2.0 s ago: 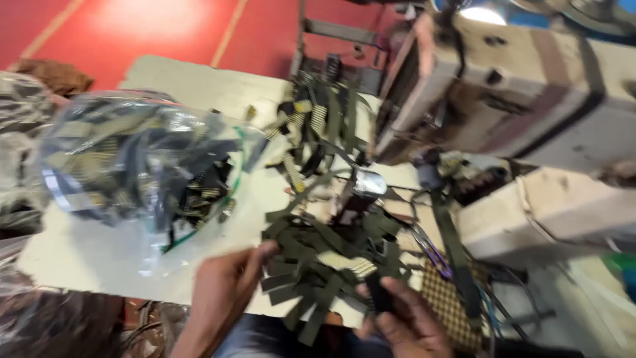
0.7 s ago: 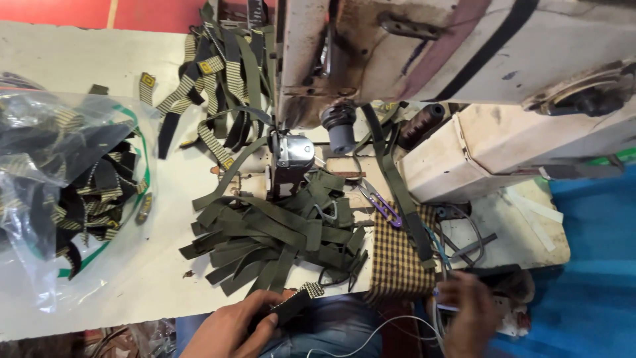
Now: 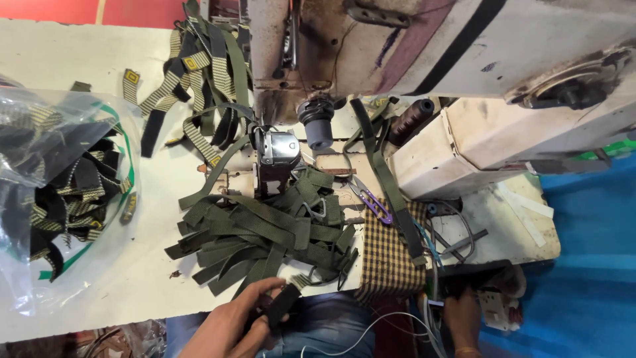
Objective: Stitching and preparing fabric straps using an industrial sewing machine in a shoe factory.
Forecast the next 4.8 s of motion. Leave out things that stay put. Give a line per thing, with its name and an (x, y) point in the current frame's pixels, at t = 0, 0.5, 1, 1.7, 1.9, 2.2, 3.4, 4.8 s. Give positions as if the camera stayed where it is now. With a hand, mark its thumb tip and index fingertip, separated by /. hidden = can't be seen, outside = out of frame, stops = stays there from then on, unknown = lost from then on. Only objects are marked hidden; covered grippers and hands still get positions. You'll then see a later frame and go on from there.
black and yellow striped strap: (281, 302) (277, 295) (272, 295) (261, 299) (261, 292) (277, 311) (239, 291) (272, 310)
olive green strap with ring: (328, 272) (328, 272) (328, 272) (328, 272) (328, 272) (328, 272) (299, 295) (298, 318)
left hand: (259, 324)/(279, 283) (268, 314)/(280, 278) (258, 313)/(276, 275) (256, 315)/(262, 281) (255, 307)/(259, 280) (270, 328)/(276, 302) (235, 291)/(243, 285) (252, 326)/(264, 305)
right hand: (453, 302)/(461, 297) (440, 307)/(451, 307) (452, 300)/(459, 292) (468, 305)/(454, 298) (438, 301)/(429, 292) (327, 250)/(330, 235) (299, 312)/(287, 293) (295, 306)/(287, 295)

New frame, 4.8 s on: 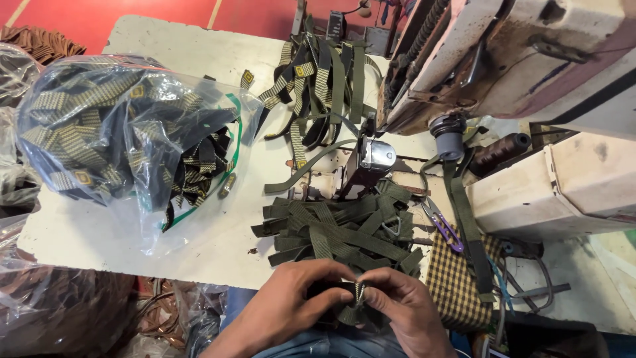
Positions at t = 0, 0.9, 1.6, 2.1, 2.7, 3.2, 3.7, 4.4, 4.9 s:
purple thread snips: (442, 225) (442, 225) (442, 225) (442, 225) hidden hidden hidden hidden (432, 236)
black and yellow striped strap: (350, 291) (353, 286) (327, 292) (318, 283) (343, 182) (294, 184) (287, 192) (332, 192) (353, 202)
olive green strap with ring: (358, 310) (358, 303) (339, 300) (335, 300) (351, 200) (339, 179) (341, 175) (373, 179) (373, 179)
left hand: (341, 297)/(351, 283) (346, 290)/(351, 284) (325, 288)/(333, 281) (308, 263)/(315, 248) (352, 176)/(352, 182) (348, 153)/(345, 163) (346, 149)/(347, 157) (334, 172)/(345, 159) (350, 188)/(353, 161)
right hand: (364, 296)/(358, 284) (364, 298)/(355, 278) (353, 292)/(351, 278) (357, 291)/(354, 275) (376, 192)/(379, 165) (370, 168)/(373, 150) (371, 157)/(374, 145) (416, 182)/(415, 161) (431, 247)/(444, 237)

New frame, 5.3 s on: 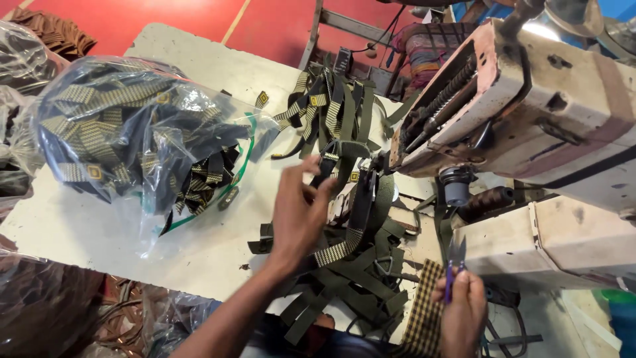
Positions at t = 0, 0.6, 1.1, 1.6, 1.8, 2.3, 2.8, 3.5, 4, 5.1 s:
purple thread snips: (453, 266) (341, 202) (370, 258) (432, 264) stops
black and yellow striped strap: (356, 227) (356, 227) (356, 227) (357, 216) (360, 217) (368, 232) (372, 228) (370, 222) stops
olive green strap with ring: (383, 204) (383, 204) (383, 204) (383, 204) (383, 204) (356, 153) (351, 150) (353, 180) (350, 179) (358, 183)
joined green and striped strap: (340, 159) (332, 149) (337, 73) (347, 103) (347, 103) (347, 103) (347, 103) hidden hidden hidden
left hand: (337, 184)/(326, 162) (319, 165)/(313, 164) (320, 91)/(321, 83) (366, 155)/(382, 144) (365, 164)/(374, 162) (362, 186)/(363, 172) (362, 180)/(361, 165) (350, 192)/(360, 177) (356, 196)/(365, 180) (361, 180)/(363, 152)
right hand: (462, 274)/(445, 270) (352, 195)/(334, 204) (391, 244)/(358, 246) (433, 272)/(450, 266) (350, 245)/(382, 217) (394, 207)/(383, 187) (396, 201)/(379, 176) (348, 294)/(339, 269) (350, 281)/(341, 268) (351, 282)/(340, 269)

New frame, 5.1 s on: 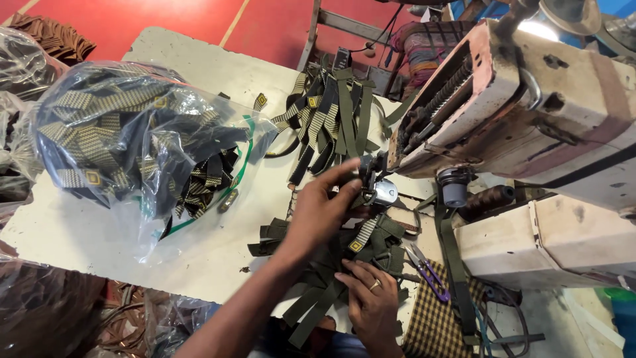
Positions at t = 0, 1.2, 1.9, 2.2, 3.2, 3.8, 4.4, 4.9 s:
black and yellow striped strap: (366, 227) (349, 184) (371, 197) (342, 152) (315, 166) stops
olive green strap with ring: (356, 189) (370, 208) (385, 215) (363, 133) (336, 200) stops
clear plastic bag of straps: (141, 141) (141, 141) (141, 141) (141, 141) (141, 141) (141, 141) (141, 141) (140, 156)
left hand: (358, 187)/(360, 159) (339, 204)/(346, 184) (364, 187)/(372, 178) (347, 118)/(347, 112) (346, 316)/(345, 303) (347, 305)/(349, 304) (230, 232)/(236, 226) (229, 198)/(226, 201)
right hand: (349, 289)/(338, 276) (457, 266)/(457, 259) unknown

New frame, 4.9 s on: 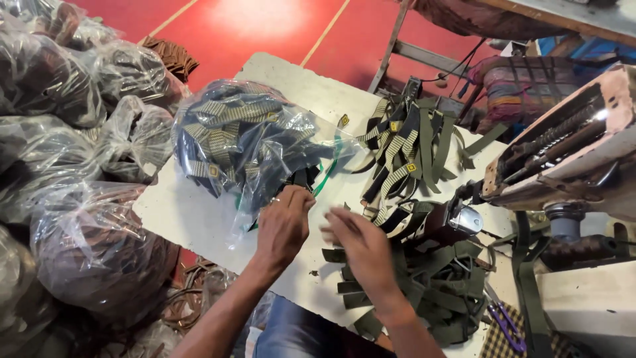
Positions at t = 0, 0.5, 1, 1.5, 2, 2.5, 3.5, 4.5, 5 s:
black and yellow striped strap: hidden hidden (333, 244) (374, 340) (377, 292) (408, 295) (416, 333) (410, 320) (410, 312)
olive green strap with ring: hidden hidden hidden hidden (387, 308) (407, 320) (391, 351) (396, 351) (409, 343)
clear plastic bag of straps: (253, 147) (243, 134) (242, 140) (246, 132) stops
left hand: (309, 196)/(306, 198) (294, 140)/(318, 131) (297, 158)/(298, 140) outside/(369, 339) (358, 298)/(361, 293) (405, 294)/(408, 286) (421, 333)/(417, 322) (412, 328)/(422, 317) (414, 319)/(418, 294)
right hand: (327, 218)/(322, 213) (318, 159)/(324, 144) (354, 272)/(348, 266) outside/(396, 339) (406, 299)/(416, 297) (429, 334)/(428, 307) (420, 343)/(411, 316) (419, 338)/(415, 316) (420, 334)/(419, 311)

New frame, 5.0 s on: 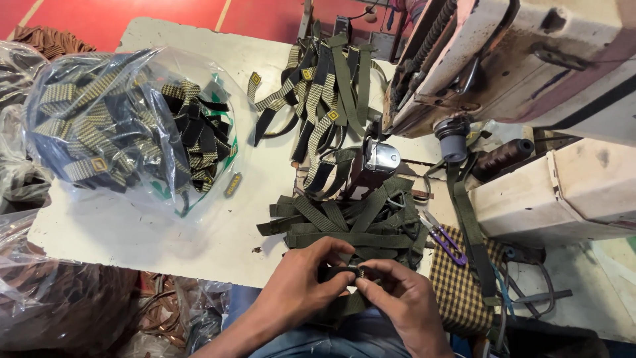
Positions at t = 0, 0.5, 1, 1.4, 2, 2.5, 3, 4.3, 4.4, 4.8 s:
purple thread snips: (444, 240) (444, 240) (444, 240) (444, 240) (444, 240) (433, 248) (446, 246) (328, 198) (330, 195) (375, 242)
black and yellow striped strap: (318, 134) (318, 134) (318, 134) (318, 134) (318, 134) (318, 134) (318, 134) (292, 152) (293, 147) (292, 57)
olive green strap with ring: (341, 171) hidden hidden hidden hidden hidden hidden (317, 131) (316, 124) (318, 22)
black and yellow striped strap: (346, 272) (280, 195) (277, 184) (272, 195) (271, 200) (330, 222) (329, 224) (305, 208) stops
olive green strap with ring: (346, 303) (354, 194) (343, 188) (343, 185) (344, 185) (380, 183) stops
left hand: (344, 279)/(348, 254) (357, 167)/(357, 177) (354, 161)/(354, 169) (354, 158)/(354, 165) (352, 154)/(355, 164) (348, 191)/(353, 166) (339, 177)/(347, 161) (294, 158)/(291, 163) (287, 150)/(286, 153) (290, 55)/(268, 28)
right hand: (362, 290)/(358, 269) (372, 177)/(377, 163) (377, 168)/(376, 154) (378, 162)/(378, 150) (378, 165)/(384, 150) (433, 258)/(441, 244) (458, 252)/(457, 249) (347, 192)/(326, 200) (346, 180)/(325, 188) (393, 231)/(371, 224)

